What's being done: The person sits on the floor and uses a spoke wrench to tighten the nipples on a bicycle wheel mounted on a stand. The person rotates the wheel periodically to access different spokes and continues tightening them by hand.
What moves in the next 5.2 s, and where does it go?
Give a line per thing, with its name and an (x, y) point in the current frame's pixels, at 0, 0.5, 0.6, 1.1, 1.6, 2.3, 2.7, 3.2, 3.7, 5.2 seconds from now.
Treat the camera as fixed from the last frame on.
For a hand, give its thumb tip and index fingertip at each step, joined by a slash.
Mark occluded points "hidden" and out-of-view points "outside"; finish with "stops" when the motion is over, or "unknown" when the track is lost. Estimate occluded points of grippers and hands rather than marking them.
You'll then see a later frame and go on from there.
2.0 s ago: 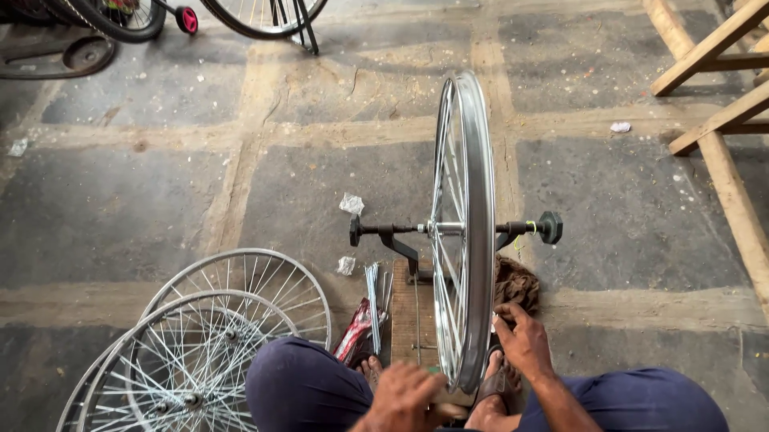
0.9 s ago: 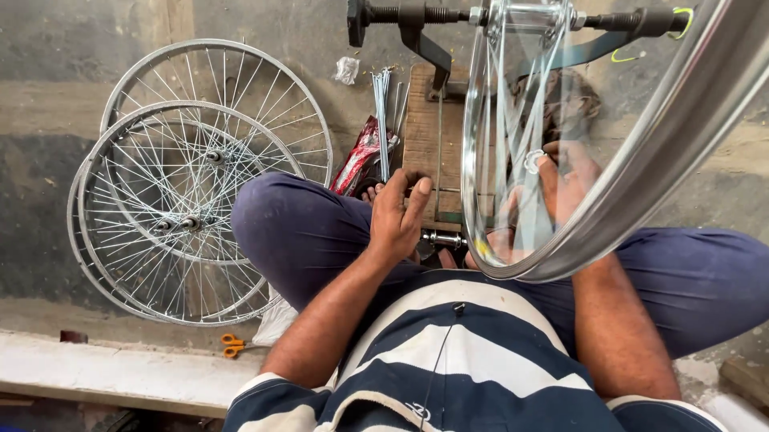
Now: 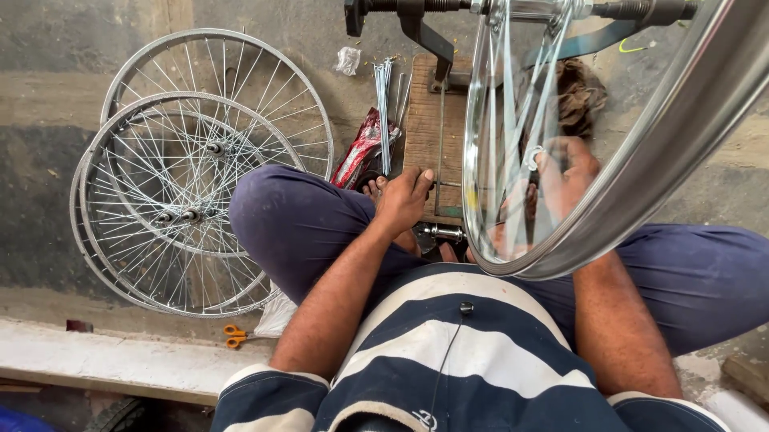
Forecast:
chrome spoked bicycle wheel: (577, 108) (577, 108) (577, 108) (577, 108) (575, 107) (576, 104) (578, 103) (576, 95) (576, 97) (575, 90)
small round metal spoke wrench: (535, 157) (532, 156) (531, 156) (531, 158) (528, 155) (499, 159) (479, 162) (473, 159) (469, 166) (467, 171)
left hand: (430, 171)/(422, 186) (431, 180)/(431, 175) (431, 181)/(430, 176) (419, 193)/(429, 176) (461, 237)/(465, 214) stops
right hand: (539, 155)/(550, 144) (538, 154)/(545, 146) (537, 155)/(546, 147) (532, 150)/(543, 142) (529, 145)/(539, 137) (501, 160)/(504, 143) (479, 174)/(481, 155) (470, 174)/(475, 156) (474, 167)/(471, 150) (460, 179)/(474, 166)

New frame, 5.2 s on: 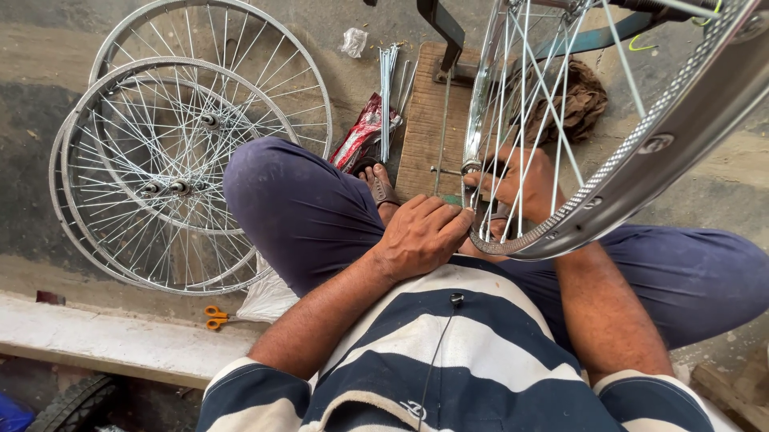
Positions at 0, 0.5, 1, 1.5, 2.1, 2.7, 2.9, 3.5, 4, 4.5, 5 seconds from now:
chrome spoked bicycle wheel: (586, 102) (588, 100) (588, 101) (586, 102) (591, 106) (593, 113) (592, 113) (592, 111) (591, 112) (583, 107) (608, 63)
small round metal spoke wrench: (472, 173) (486, 163) (481, 165) (478, 165) (546, 168) (546, 171) (545, 170) (517, 181) (515, 181) (520, 167) (502, 153)
left hand: (463, 232)/(471, 212) (470, 234)/(474, 219) (473, 238)/(476, 219) (471, 237)/(476, 220) (483, 249)/(485, 233) (468, 232)/(475, 210) (469, 231)/(474, 211) (470, 233)/(473, 213) (476, 247)/(477, 224) (477, 245)/(470, 214) (500, 130)/(500, 110)
right hand: (465, 180)/(479, 169) (486, 163)/(484, 153) (480, 175)/(492, 154) (484, 173)/(478, 150) (542, 169)/(556, 151) (550, 163)/(567, 152) (547, 166)/(552, 158) (511, 182)/(513, 181) (520, 173)/(516, 175) (522, 168)/(530, 147) (499, 165)/(494, 147)

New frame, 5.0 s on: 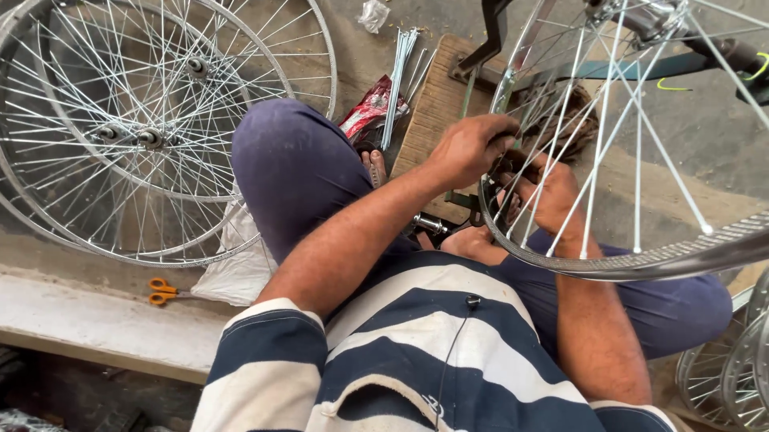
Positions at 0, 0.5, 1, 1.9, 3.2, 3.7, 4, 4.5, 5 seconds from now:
chrome spoked bicycle wheel: (625, 102) (627, 102) (632, 103) (641, 95) (643, 106) (645, 121) (625, 137) (670, 142) (661, 140)
small round metal spoke wrench: (509, 164) (511, 163) (515, 167) (518, 169) hidden hidden hidden hidden (539, 159)
left hand: (513, 143)/(515, 124) (512, 144)/(513, 130) (526, 150)/(522, 133) (526, 153)/(525, 134) (533, 175)/(522, 137) (533, 174)/(521, 136) (527, 176)/(513, 141) (576, 170)/(562, 151) (559, 272)/(565, 240)
right hand: (505, 176)/(502, 157) (494, 177)/(494, 150) (511, 169)/(510, 156) (498, 176)/(511, 159) (506, 185)/(519, 172) (500, 171)/(505, 146) (496, 172)/(497, 163) (500, 163)/(503, 156) (539, 159)/(545, 152)

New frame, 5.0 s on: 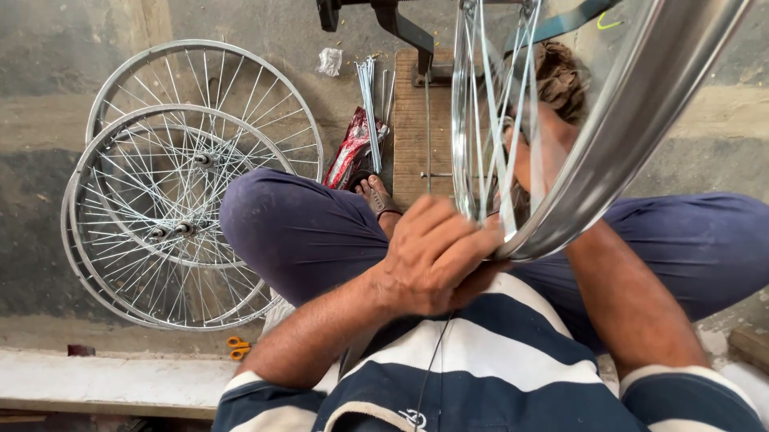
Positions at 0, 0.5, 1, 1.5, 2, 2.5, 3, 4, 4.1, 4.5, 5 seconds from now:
chrome spoked bicycle wheel: (559, 98) (557, 97) (556, 99) (554, 100) (553, 98) (554, 50) outside (534, 2) (534, 2) outside (568, 96)
small round metal spoke wrench: (509, 130) (525, 135) (523, 138) (520, 141) (519, 140) hidden hidden (516, 142) (513, 145) (509, 162) (504, 183)
left hand: (502, 263)/(495, 231) (458, 240)/(459, 216) (456, 236)/(460, 214) (458, 236)/(459, 214) (471, 241)/(465, 217) (461, 251)/(470, 230) (450, 231)/(450, 224) (450, 142)/(451, 103) (483, 127)/(479, 9) (459, 233)/(493, 203) (415, 215)/(420, 213)
right hand: (508, 131)/(515, 119) (528, 131)/(538, 122) (529, 139)/(537, 126) (526, 140)/(533, 130) (525, 140)/(529, 132) (513, 143)/(512, 141) (504, 140)/(496, 133) (498, 139)/(497, 142) (498, 143)/(497, 147) (504, 161)/(501, 149) (501, 178)/(498, 178)

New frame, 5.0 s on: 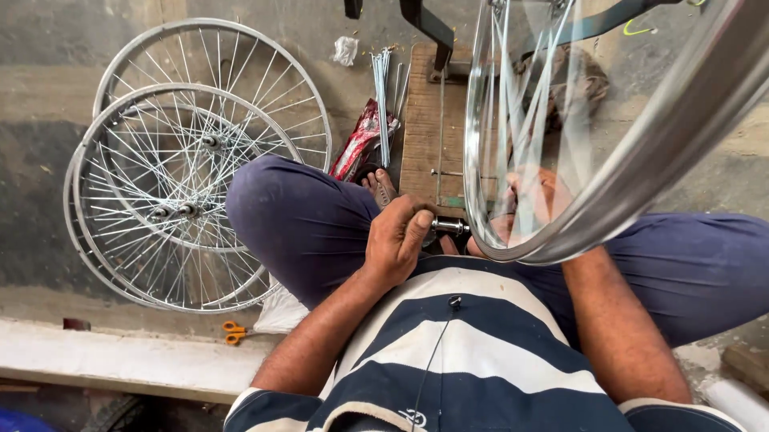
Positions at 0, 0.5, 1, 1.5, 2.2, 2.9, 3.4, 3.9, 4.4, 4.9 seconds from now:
small round metal spoke wrench: (514, 186) (518, 187) (524, 182) (527, 181) (542, 159) (486, 165) (481, 169) (476, 166) (479, 160) (472, 161)
left hand: (429, 213)/(432, 211) (471, 254)/(463, 218) (475, 236)/(475, 215) (471, 232)/(472, 216) (475, 243)/(473, 224) (469, 237)/(472, 216) (466, 234)/(471, 217) (464, 234)/(467, 218) (472, 247)/(473, 223) (471, 246)/(472, 221)
right hand: (511, 181)/(508, 181) (529, 169)/(514, 174) (525, 158)/(516, 177) (532, 157)/(522, 170) (538, 154)/(540, 145) (479, 174)/(483, 155) (455, 183)/(506, 175) (468, 188)/(475, 150) (479, 168)/(472, 144) (468, 172)/(469, 153)

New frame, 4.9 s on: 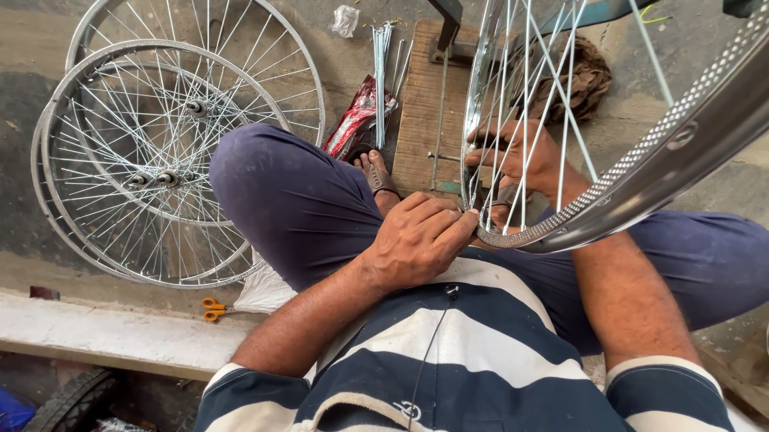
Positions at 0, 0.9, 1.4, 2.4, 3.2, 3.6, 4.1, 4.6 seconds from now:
small round metal spoke wrench: (473, 150) (470, 177) (475, 155) (530, 145) (531, 142) (524, 142) (488, 156) (474, 163)
left hand: (471, 237)/(475, 211) (493, 255)/(490, 228) (481, 248)/(483, 226) (488, 246)/(492, 229) (458, 219)/(470, 196) (471, 229)/(476, 211) (465, 223)/(471, 205) (460, 221)/(469, 201)
right hand: (469, 161)/(471, 142) (472, 194)/(463, 169) (455, 181)/(476, 155) (532, 150)/(527, 144) (533, 145)/(535, 139) (526, 147)/(534, 123) (489, 158)/(492, 131) (479, 172)/(472, 145)

